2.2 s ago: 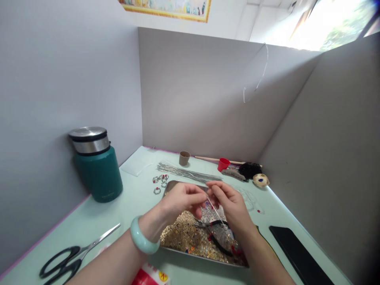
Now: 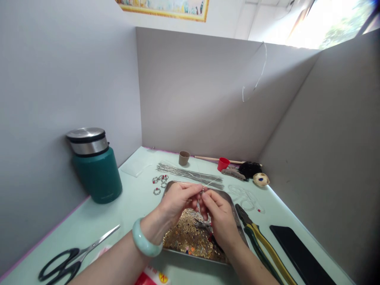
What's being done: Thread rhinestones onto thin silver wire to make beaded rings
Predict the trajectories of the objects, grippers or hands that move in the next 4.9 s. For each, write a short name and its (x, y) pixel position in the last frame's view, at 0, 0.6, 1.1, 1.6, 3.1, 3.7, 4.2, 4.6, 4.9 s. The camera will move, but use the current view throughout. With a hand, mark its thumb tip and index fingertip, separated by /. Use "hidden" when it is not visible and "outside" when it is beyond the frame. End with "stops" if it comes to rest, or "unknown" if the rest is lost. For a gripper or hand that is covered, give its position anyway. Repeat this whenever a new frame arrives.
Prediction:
thin silver wire with rhinestones: (203, 190) (206, 191) (208, 195) (212, 209) (203, 190) (208, 194) (205, 195) stops
left hand: (205, 186)/(208, 196) (206, 188)/(206, 195) (208, 193)/(208, 203) (215, 215)/(214, 222) (203, 185)/(203, 192) (207, 194)/(205, 201) (205, 193)/(203, 199) stops
right hand: (203, 194)/(201, 206) (211, 187)/(209, 189) (208, 196)/(206, 188) (207, 201)/(203, 199) (210, 195)/(203, 188) (213, 190)/(207, 189) (210, 197)/(206, 198) (217, 212)/(214, 216) (211, 205)/(212, 210)

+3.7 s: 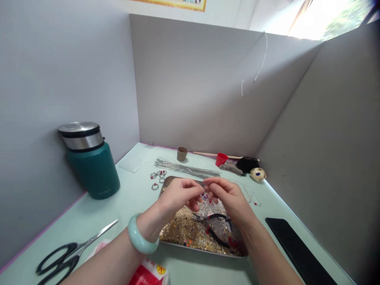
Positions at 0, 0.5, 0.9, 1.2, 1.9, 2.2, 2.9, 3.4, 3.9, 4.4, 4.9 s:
left hand: (204, 188)/(202, 195) (203, 187)/(200, 193) (199, 184)/(197, 190) (201, 186)/(198, 191) (203, 196)/(201, 202) (203, 195)/(200, 201) (203, 196)/(200, 201) (208, 189)/(206, 193) (209, 189)/(208, 196) (205, 183)/(204, 189) (202, 185)/(201, 190)
right hand: (210, 184)/(205, 184) (208, 192)/(203, 192) (214, 206)/(211, 210) (209, 199)/(210, 204) (222, 174)/(218, 175) (222, 175)/(219, 174) (221, 177)/(219, 173) (216, 183)/(214, 178) (211, 186)/(211, 188) (209, 184)/(207, 181) (208, 185)/(206, 187)

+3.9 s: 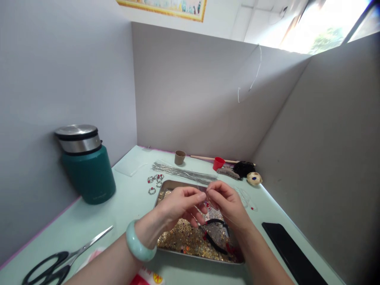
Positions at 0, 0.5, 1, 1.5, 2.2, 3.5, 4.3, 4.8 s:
thin silver wire with rhinestones: (206, 194) (202, 188) (201, 191) (199, 194) (205, 203) (199, 187) (209, 201) (200, 191)
left hand: (207, 194)/(206, 201) (203, 188)/(203, 194) (200, 189)/(200, 195) (197, 199)/(198, 204) (209, 208)/(207, 214) (200, 186)/(200, 194) (210, 206)/(207, 217) (200, 189)/(206, 200)
right hand: (209, 191)/(209, 193) (207, 189)/(205, 186) (207, 190)/(204, 191) (202, 194)/(199, 198) (206, 189)/(200, 192) (207, 190)/(203, 184) (205, 191)/(203, 195) (205, 186)/(199, 199)

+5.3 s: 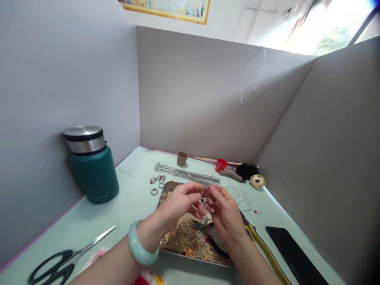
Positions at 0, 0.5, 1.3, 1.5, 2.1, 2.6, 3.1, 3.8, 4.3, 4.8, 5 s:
thin silver wire with rhinestones: (204, 191) (201, 191) (198, 191) (200, 192) (197, 192) (198, 192) (195, 191) (195, 187) (196, 189) (203, 196) (208, 197)
left hand: (206, 193)/(209, 191) (202, 188)/(200, 193) (202, 186)/(199, 196) (201, 186)/(201, 194) (199, 184)/(200, 192) (200, 184)/(203, 192) (197, 182)/(198, 191) (193, 182)/(192, 190) (196, 186)/(195, 192) (202, 193)/(200, 198) (207, 200)/(205, 207)
right hand: (212, 187)/(211, 190) (206, 192)/(204, 193) (200, 195)/(197, 210) (202, 196)/(200, 211) (198, 194)/(191, 206) (198, 195)/(193, 207) (197, 195)/(196, 206) (214, 197)/(212, 201) (215, 206)/(213, 209) (218, 187)/(216, 195) (222, 181)/(218, 186)

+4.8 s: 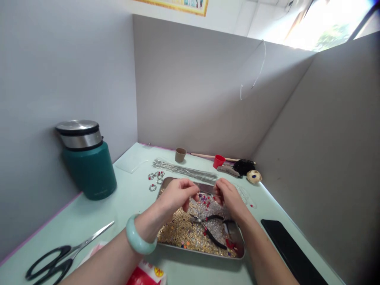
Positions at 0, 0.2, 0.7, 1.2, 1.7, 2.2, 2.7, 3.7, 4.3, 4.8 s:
red rhinestone: hidden (217, 180) (218, 179) (216, 179) (206, 189) hidden hidden hidden hidden hidden
left hand: (200, 188)/(198, 193) (205, 195)/(203, 201) (204, 198)/(202, 205) (204, 196)/(203, 202) (207, 192)/(208, 193) (208, 193)/(207, 203) (209, 195)/(210, 203) (201, 189)/(202, 198) (197, 195)/(194, 207) (203, 191)/(205, 199)
right hand: (216, 182)/(214, 190) (220, 176)/(215, 181) (220, 177)/(215, 177) (220, 178)/(215, 177) (209, 189)/(206, 188) (207, 192)/(206, 194) (210, 191)/(208, 194) (209, 187)/(206, 191) (200, 190)/(199, 194) (220, 180)/(214, 189)

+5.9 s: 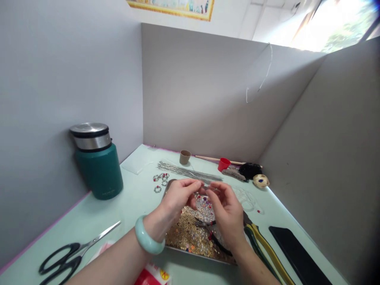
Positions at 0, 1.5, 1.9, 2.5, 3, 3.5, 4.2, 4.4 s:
right hand: (209, 192)/(209, 188) (205, 190)/(204, 190) (212, 188)/(208, 190) (203, 193)/(199, 205) (202, 192)/(197, 204) (206, 191)/(204, 188) (200, 193)/(201, 197) (198, 196)/(201, 210)

